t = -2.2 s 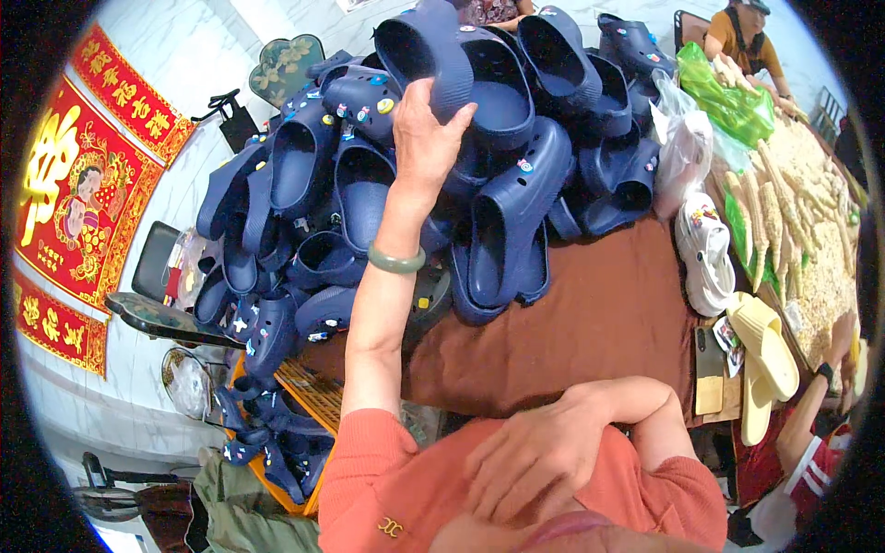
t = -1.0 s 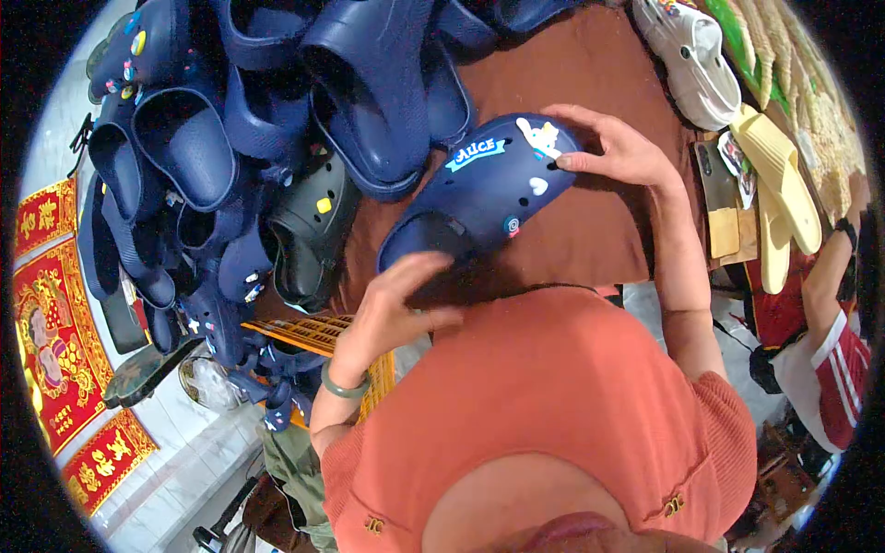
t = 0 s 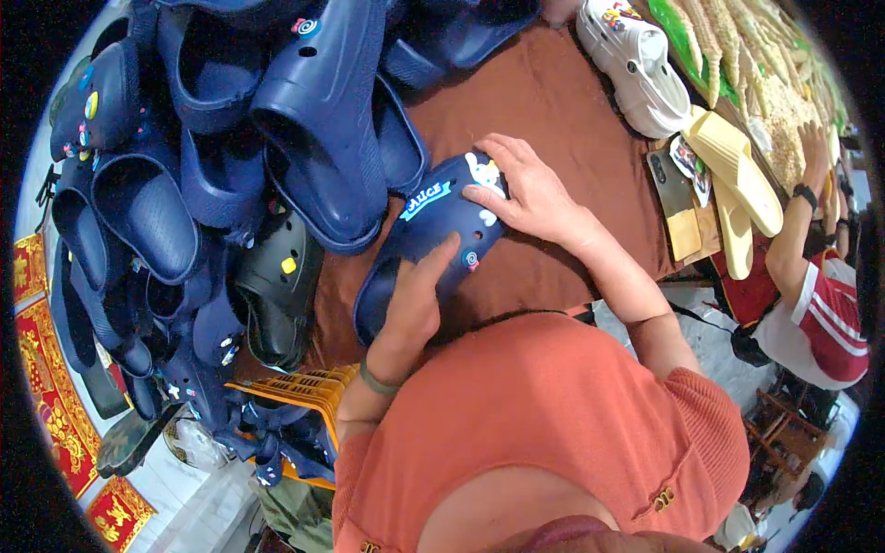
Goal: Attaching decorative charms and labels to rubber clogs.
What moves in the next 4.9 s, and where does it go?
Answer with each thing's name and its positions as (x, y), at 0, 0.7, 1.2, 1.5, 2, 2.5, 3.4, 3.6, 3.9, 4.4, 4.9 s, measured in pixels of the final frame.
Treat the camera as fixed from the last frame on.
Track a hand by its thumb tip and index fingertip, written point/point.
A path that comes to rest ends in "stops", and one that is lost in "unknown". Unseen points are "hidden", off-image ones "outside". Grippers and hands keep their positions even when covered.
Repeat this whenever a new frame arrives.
navy clog with ALICE decoration: (429, 238) (437, 251) (442, 249) (440, 250) (450, 245) (453, 253) (454, 254) (459, 253) (456, 252) (454, 253) (462, 246)
blue ALICE banner charm: (426, 199) (430, 205) (428, 206) (428, 206) (431, 209) (429, 216) hidden hidden hidden hidden (479, 165)
white bunny charm: (483, 173) hidden hidden hidden hidden (542, 154) stops
small white heart charm: (487, 217) (500, 230) (497, 232) (498, 231) (497, 235) (508, 237) hidden hidden hidden hidden (518, 244)
small pink and blue charm: (470, 259) (465, 269) (462, 267) (462, 268) (462, 272) (470, 273) (474, 276) (479, 276) stops
left hand: (448, 250)/(458, 226) (430, 278)/(447, 242) (432, 263)/(440, 233) (428, 275)/(439, 232) (429, 286)/(446, 242) (448, 259)/(456, 245) (453, 263)/(463, 239) (461, 265)/(468, 243) (450, 283)/(473, 262) (470, 264)/(481, 251) (471, 262)/(483, 256)
right hand: (473, 194)/(481, 148) (448, 176)/(478, 169) (454, 183)/(474, 177) (449, 189)/(480, 181) (485, 152)/(516, 147) (441, 216)/(427, 209) (389, 220)/(421, 209) (391, 222)/(421, 208) (393, 215)/(426, 208) (394, 209)/(425, 197) (452, 141)/(476, 134)

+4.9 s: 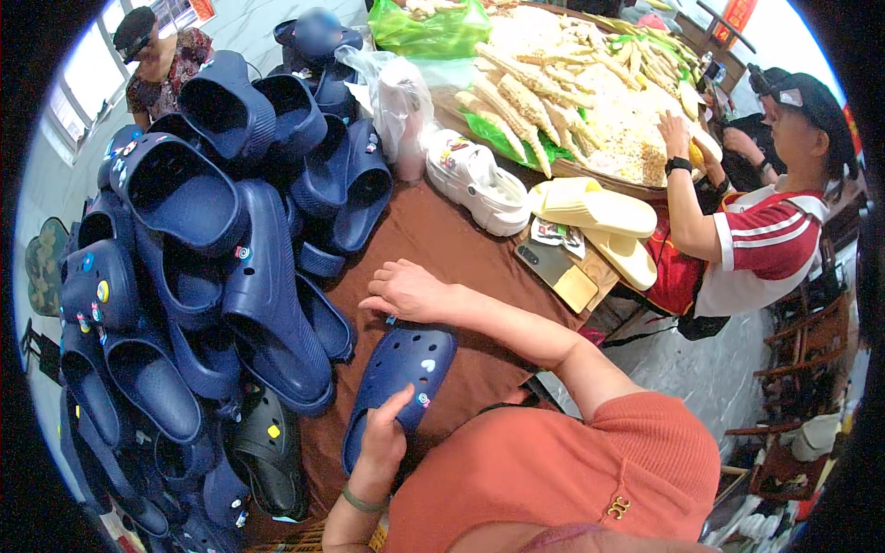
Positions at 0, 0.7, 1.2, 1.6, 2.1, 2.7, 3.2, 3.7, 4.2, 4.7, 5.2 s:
navy clog with ALICE decoration: (398, 383) (389, 358) (388, 365) (391, 359) (390, 358) (388, 368) (388, 363) (393, 361) (389, 361) (398, 371) (402, 386)
blue ALICE banner charm: (391, 321) (380, 293) (380, 293) (380, 293) (380, 293) (380, 293) (380, 293) (380, 293) (380, 293) (380, 293) (401, 283)
small white heart charm: (429, 365) (412, 326) (415, 330) (405, 321) (419, 275) (438, 243) stops
small pink and blue charm: (425, 400) (416, 360) (417, 364) (421, 364) (418, 362) (421, 360) hidden hidden hidden hidden hidden
left hand: (409, 392)/(418, 385) (379, 344)/(396, 328) (382, 349)/(395, 333) (384, 350)/(395, 336) (383, 345)/(396, 330) (377, 343)/(393, 327) (378, 342)/(393, 326) (384, 338)/(398, 324) (372, 351)/(389, 334) (373, 356)/(395, 339) (439, 391)/(424, 363)
right hand: (364, 310)/(382, 298) (431, 341)/(394, 304) (420, 344)/(396, 329) (405, 326)/(393, 320) (418, 285)/(408, 267) (428, 373)/(388, 343) (417, 368)/(391, 349) (411, 335)/(400, 333) (424, 271)/(420, 264) (418, 274)/(412, 260) (409, 289)/(404, 272)

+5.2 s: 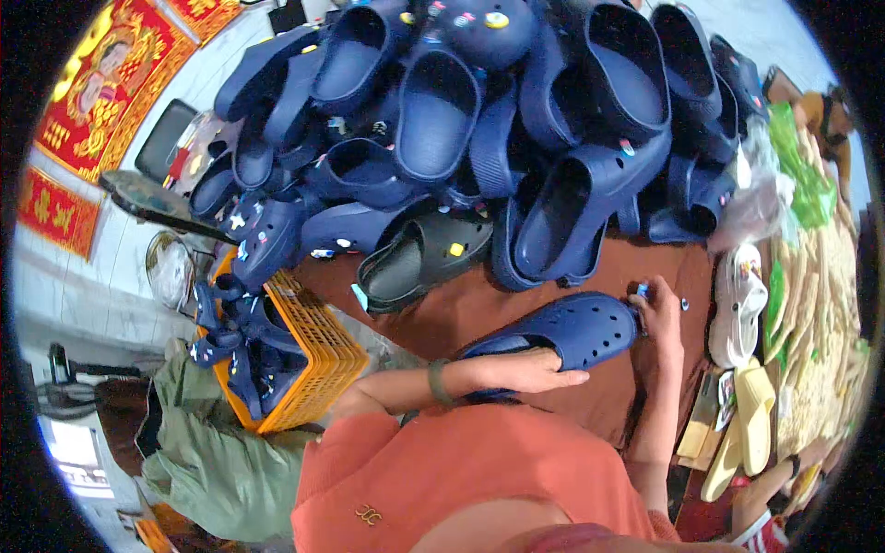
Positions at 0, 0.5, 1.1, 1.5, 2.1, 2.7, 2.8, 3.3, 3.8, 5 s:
navy clog with ALICE decoration: (550, 341) (576, 337) (560, 347) (560, 347) (560, 347) (574, 340) (571, 340) stops
blue ALICE banner charm: (642, 290) (670, 303) (660, 310) (657, 315) (660, 349) (636, 322) (634, 321) (628, 334) stops
left hand: (580, 379)/(588, 350) (565, 395)/(545, 376) (329, 243)/(372, 76) (372, 380)/(335, 104) (502, 344)/(518, 175) (591, 370)/(587, 372) (588, 370)/(584, 376) (586, 364)/(602, 359) (590, 353)/(604, 354) (554, 358)/(574, 352)
right hand: (632, 298)/(643, 285) (680, 294)/(685, 292) (646, 312)/(652, 305) (649, 319)/(652, 313) (662, 353)/(665, 341) (634, 327)/(631, 315) (632, 329)/(629, 314) (626, 340)/(628, 318) (630, 347)/(629, 325) (664, 338)/(667, 331)

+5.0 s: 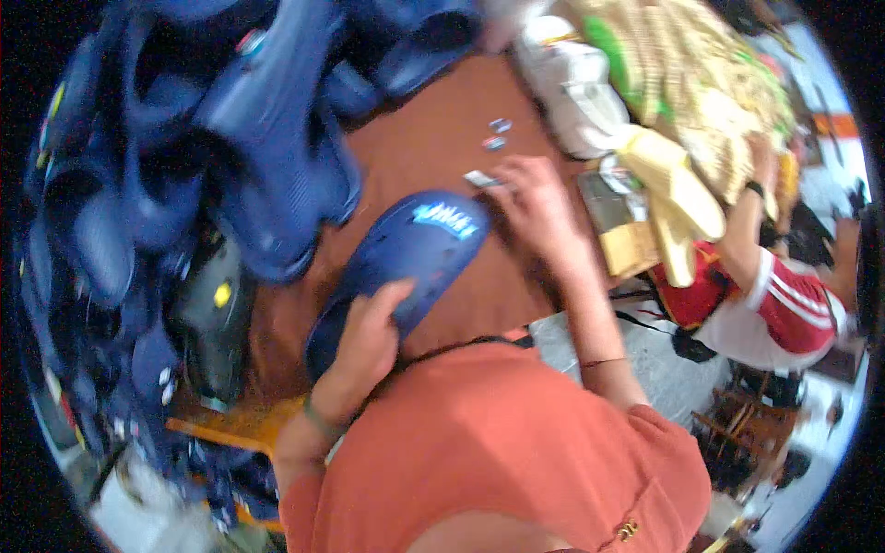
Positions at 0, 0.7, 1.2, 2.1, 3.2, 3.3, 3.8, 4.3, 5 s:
navy clog with ALICE decoration: (401, 270) (391, 282) (407, 306) (416, 299) (396, 273) (396, 274) (394, 274) (393, 274) (385, 277)
blue ALICE banner charm: (445, 218) (463, 216) (450, 259) (454, 255) (395, 225) stops
white bunny charm: (481, 180) (481, 180) (481, 180) (481, 180) (483, 191) (493, 193) (485, 210) (463, 226) (445, 211)
left hand: (397, 302)/(410, 279) (435, 304)/(450, 291) (457, 313)/(465, 309) (463, 319)/(477, 288) (415, 286)/(424, 275) (418, 291)/(427, 274) (414, 300)/(427, 278) (419, 298)/(429, 278) (423, 288)/(441, 272)
right hand: (500, 185)/(499, 175) (470, 220)/(471, 206) (444, 260)/(449, 241) (449, 271)/(418, 250) (504, 203)/(496, 179) (510, 199)/(504, 182) (500, 223)/(498, 204) (478, 244)/(476, 222) (484, 240)/(467, 212)

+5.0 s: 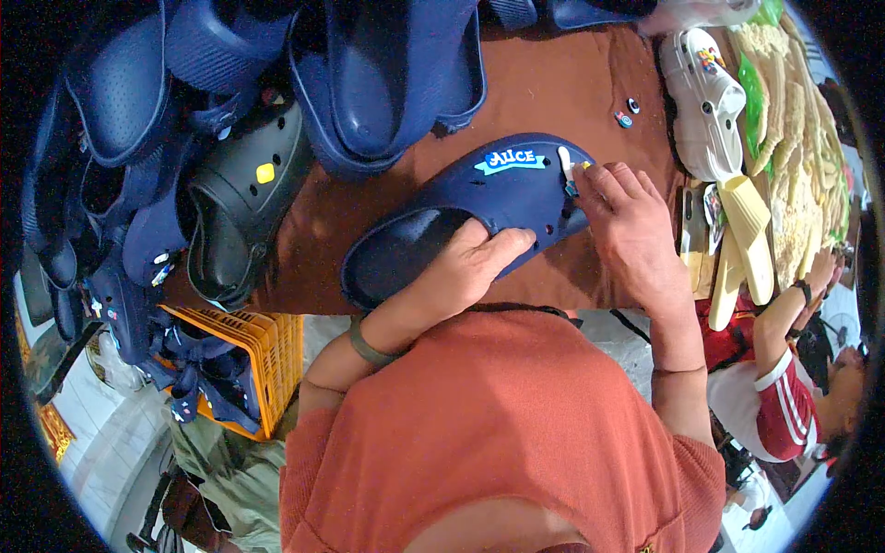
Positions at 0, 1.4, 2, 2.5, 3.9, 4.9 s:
navy clog with ALICE decoration: (470, 214) (482, 212) (496, 195) stops
blue ALICE banner charm: (510, 160) (505, 161) (519, 136) stops
white bunny charm: (571, 170) (587, 175) (602, 151) (596, 150) stops
small white heart charm: (633, 105) (633, 105) (633, 105) (633, 105) (629, 102) (558, 205)
small pink and blue charm: (624, 119) (624, 119) (625, 134) (573, 182) stops
left hand: (522, 245)/(543, 233) (506, 245)/(524, 233) (531, 182)/(546, 195) (489, 190)/(507, 172) (538, 238)/(520, 238) (532, 237)/(516, 236)
right hand: (591, 215)/(585, 179) (609, 171)/(603, 149) (626, 146)/(627, 126) (576, 197)/(586, 181) (637, 108)/(631, 91) (572, 222)/(575, 198)

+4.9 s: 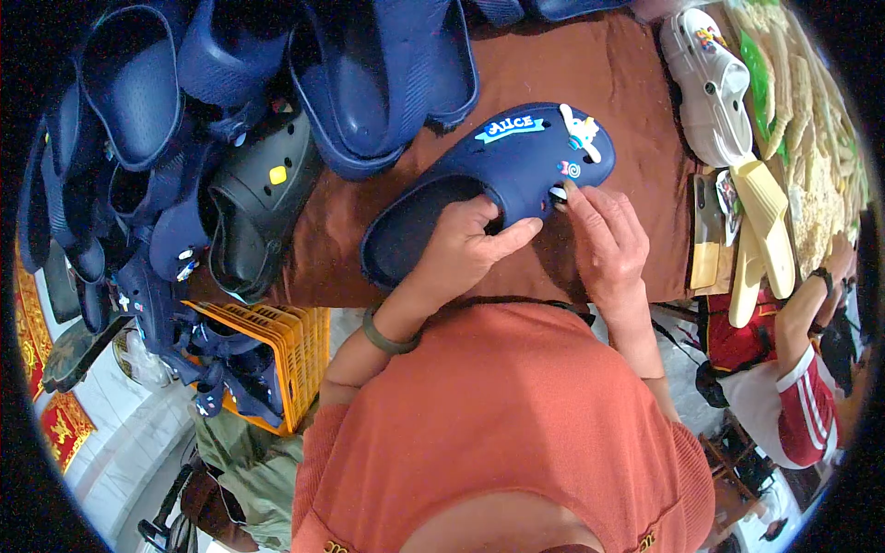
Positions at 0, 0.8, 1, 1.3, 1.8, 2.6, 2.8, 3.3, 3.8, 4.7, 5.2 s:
navy clog with ALICE decoration: (488, 185) (490, 186) (490, 187) (486, 182) (477, 184) (534, 169) (546, 183) (85, 139) hidden hidden hidden
blue ALICE banner charm: (509, 127) (512, 128) (513, 130) (508, 122) (517, 128) (557, 118) (609, 109) hidden hidden hidden hidden
white bunny charm: (581, 133) (581, 135) (582, 136) (580, 129) (582, 134) (639, 123) (679, 126) hidden hidden hidden hidden
small white heart charm: (559, 194) (548, 199) (545, 200) (537, 193) hidden hidden hidden hidden hidden hidden hidden
small pink and blue charm: (570, 169) (570, 170) (570, 172) (566, 165) (571, 173) (631, 175) (569, 75) hidden hidden hidden hidden
left hand: (531, 226)/(518, 226) (546, 221)/(544, 208) (543, 223)/(538, 214) (545, 214)/(521, 215) (553, 196)/(519, 199) (517, 272)/(506, 228) (461, 263)/(408, 156) (136, 302)/(110, 195) unknown
right hand: (573, 211)/(572, 185) (563, 222)/(561, 202) (558, 220)/(561, 204) (555, 232)/(552, 202) (606, 134)/(608, 106) (650, 144)/(604, 82) (680, 151)/(639, 83) (678, 104)/(622, 79) (634, 94)/(616, 91) (635, 98)/(622, 96) (622, 99)/(609, 97)

